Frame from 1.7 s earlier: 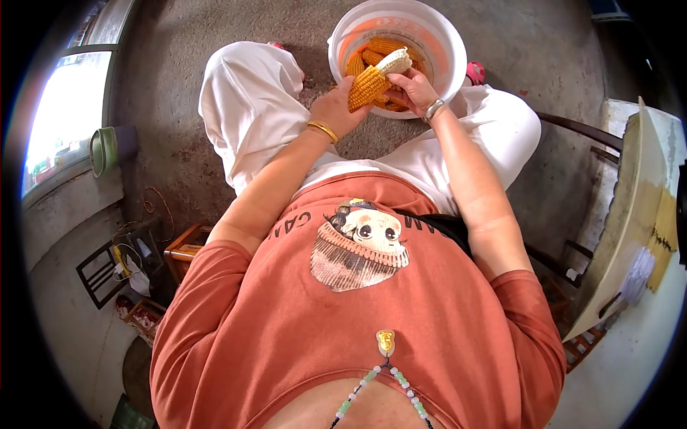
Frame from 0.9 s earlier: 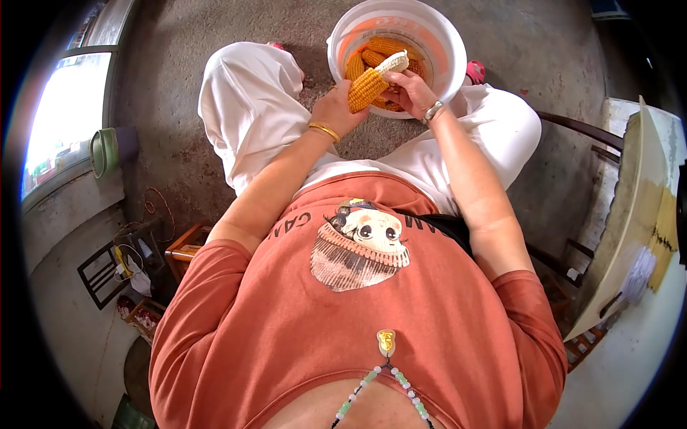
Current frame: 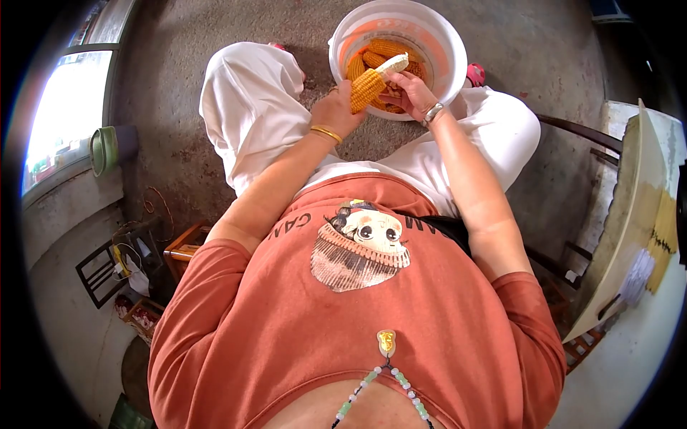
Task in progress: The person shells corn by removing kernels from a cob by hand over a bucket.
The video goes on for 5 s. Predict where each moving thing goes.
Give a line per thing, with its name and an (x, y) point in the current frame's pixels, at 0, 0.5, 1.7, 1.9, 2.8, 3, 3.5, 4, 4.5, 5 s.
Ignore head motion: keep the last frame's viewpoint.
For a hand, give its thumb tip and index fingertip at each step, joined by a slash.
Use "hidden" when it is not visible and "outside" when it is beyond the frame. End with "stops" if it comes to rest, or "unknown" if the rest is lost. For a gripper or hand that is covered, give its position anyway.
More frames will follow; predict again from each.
right hand: (389, 73)/(382, 70) (386, 77)/(382, 70) (393, 66)/(382, 69) (391, 61)/(381, 68) (379, 73)/(376, 70) (380, 75)/(376, 69) (373, 72)/(369, 67) stops

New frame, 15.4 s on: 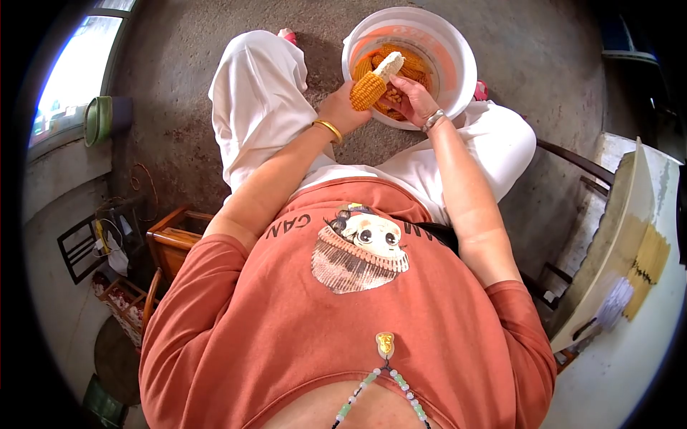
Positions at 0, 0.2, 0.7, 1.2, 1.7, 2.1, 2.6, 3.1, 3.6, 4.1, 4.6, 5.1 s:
partly shelled corn cob: (375, 83) (374, 82) (373, 89) (372, 92) (373, 94) (374, 92) (379, 98) (376, 95) stops
left hand: (370, 111)/(359, 83) (374, 111)/(365, 83) (373, 108)/(375, 98) (369, 105)/(376, 106) (370, 106)/(376, 106) (366, 102)/(381, 106) (370, 109)/(383, 112) (368, 105)/(382, 108) (367, 104)/(381, 108) (372, 110)/(375, 109) stops

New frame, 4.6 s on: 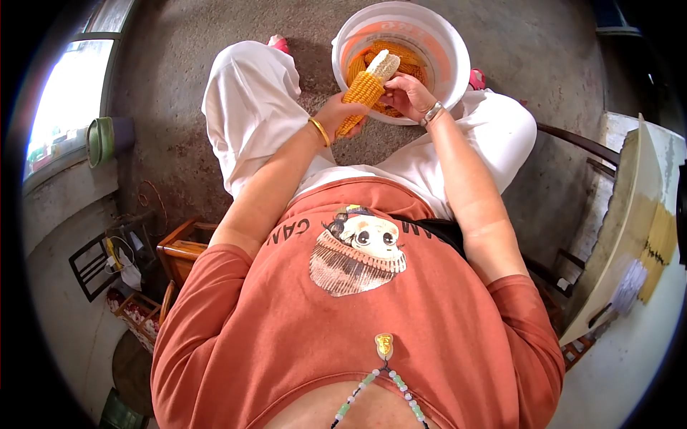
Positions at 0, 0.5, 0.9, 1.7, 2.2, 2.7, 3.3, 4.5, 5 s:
left hand: (368, 109)/(369, 104) (368, 110)/(367, 105) (370, 112)/(367, 101) (368, 110)/(368, 102) (367, 113)/(361, 96) (366, 113)/(358, 94) (365, 110)/(355, 90) (359, 107)/(350, 81) (361, 106)/(352, 80)

